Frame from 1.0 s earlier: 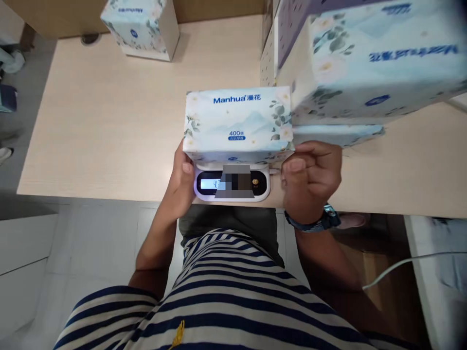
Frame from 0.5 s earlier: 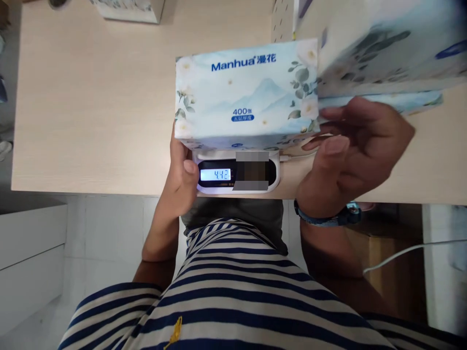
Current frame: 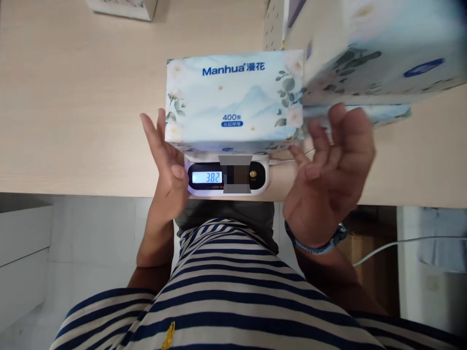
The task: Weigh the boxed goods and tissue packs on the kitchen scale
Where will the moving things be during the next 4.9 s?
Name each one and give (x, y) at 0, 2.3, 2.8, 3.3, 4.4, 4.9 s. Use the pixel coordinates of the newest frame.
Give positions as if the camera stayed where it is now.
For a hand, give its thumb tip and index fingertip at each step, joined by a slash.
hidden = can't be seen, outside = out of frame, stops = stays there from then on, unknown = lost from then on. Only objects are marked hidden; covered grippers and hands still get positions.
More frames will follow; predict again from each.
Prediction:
Manhua floral tissue pack: (121, 9) outside (231, 135) (232, 127) (233, 123) (202, 128)
left hand: (181, 184)/(158, 112) outside (147, 206)/(172, 159) (133, 166)/(152, 133) (109, 173)/(123, 135) (176, 198)/(140, 140)

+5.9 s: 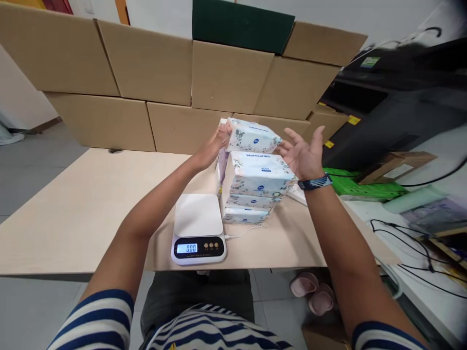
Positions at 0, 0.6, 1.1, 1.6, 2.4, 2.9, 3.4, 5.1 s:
Manhua floral tissue pack: (258, 174) (258, 174) (258, 174) (258, 174) (272, 175) (200, 213) (210, 210) (181, 222)
Manhua floral tissue pack: (252, 136) (255, 140) (260, 149) stops
left hand: (228, 122)/(236, 128) (216, 137)/(235, 137) (200, 156)/(209, 98) (240, 223)/(227, 172) (240, 219)/(229, 167) (179, 257)/(171, 211) (185, 254)/(180, 208) (134, 255)/(161, 207)
right hand: (329, 123)/(283, 129) (314, 129)/(282, 139) (340, 175)/(311, 158) (308, 196)/(306, 176) (299, 204)/(296, 174) (217, 262)/(229, 225) (223, 252)/(233, 216) (188, 250)/(203, 215)

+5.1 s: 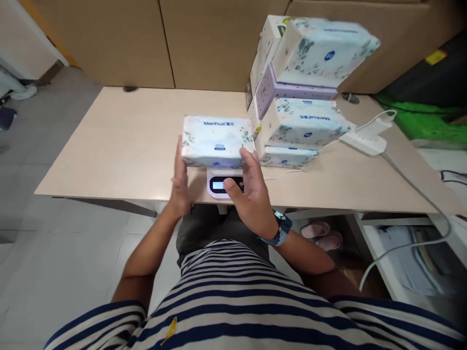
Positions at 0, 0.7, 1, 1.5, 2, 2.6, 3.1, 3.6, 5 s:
Manhua floral tissue pack: (218, 141) (168, 143) (182, 134) (187, 99) (188, 86) (188, 82) (193, 80) stops
Manhua floral tissue pack: (305, 123) (305, 123) (305, 123) (305, 123) (305, 123) (305, 123) (305, 123) (293, 114) (244, 137)
left hand: (169, 176)/(188, 134) (168, 155)/(169, 140) (175, 145)/(180, 134) (181, 104)/(185, 97) (182, 90)/(188, 85) (183, 89)/(189, 79) (229, 113)/(218, 73) (280, 144)/(260, 101) (207, 158)/(214, 138)
right hand: (223, 176)/(237, 143) (230, 198)/(247, 175) (280, 186)/(302, 165) (265, 187)/(286, 165) (262, 186)/(276, 167) (261, 185)/(273, 167) (303, 164)/(316, 149) (314, 149)/(329, 120) (255, 174)/(296, 145)

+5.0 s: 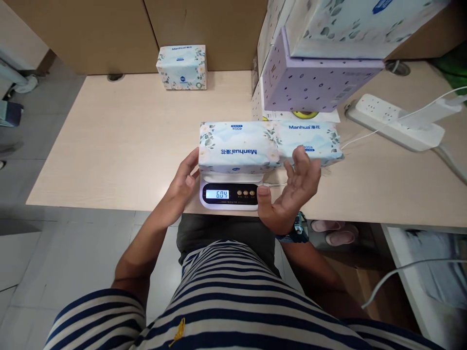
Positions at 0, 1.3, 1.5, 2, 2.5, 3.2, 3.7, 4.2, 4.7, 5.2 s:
Manhua floral tissue pack: (239, 147) (241, 148) (241, 148) (241, 148) (241, 148) outside (165, 49) (167, 47) (171, 34) (171, 34)
left hand: (191, 180)/(204, 147) (204, 180)/(196, 148) (202, 181)/(196, 149) (193, 178)/(188, 149) (194, 192)/(182, 149) unknown
right hand: (255, 191)/(309, 158) (266, 173)/(303, 140) (284, 183)/(311, 157) (287, 183)/(302, 155) (281, 188)/(303, 163) (211, 90)/(193, 15) (175, 66)/(181, 52) unknown

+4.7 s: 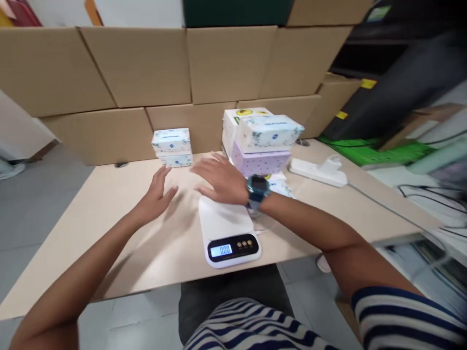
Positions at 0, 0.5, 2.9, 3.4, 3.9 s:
Manhua floral tissue pack: (281, 191) (281, 191) (233, 210) (233, 209) hidden
left hand: (179, 187)/(171, 166) (240, 218)/(226, 183) (204, 229)/(210, 207) unknown
right hand: (195, 187)/(188, 172) (312, 189)/(314, 176) (254, 236)/(261, 204) (253, 237)/(259, 205) (257, 235)/(267, 204)

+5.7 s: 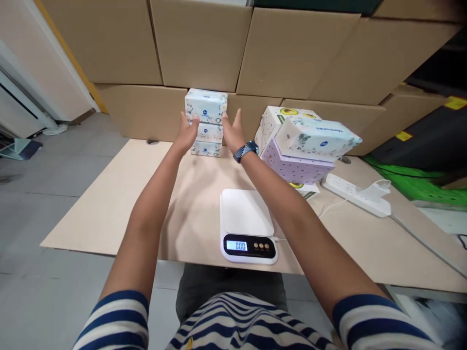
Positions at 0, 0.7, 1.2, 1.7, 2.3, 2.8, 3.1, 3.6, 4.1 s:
Manhua floral tissue pack: (318, 138) (318, 138) (361, 96) (261, 207) (273, 204) (259, 190) (259, 201) stops
right hand: (219, 104)/(238, 103) (296, 168)/(279, 159) (447, 116)/(381, 91) (322, 217)/(288, 195) (305, 169)/(272, 181) (282, 221)/(277, 170) (287, 219)/(279, 173) (305, 218)/(290, 176) (269, 239)/(286, 182)

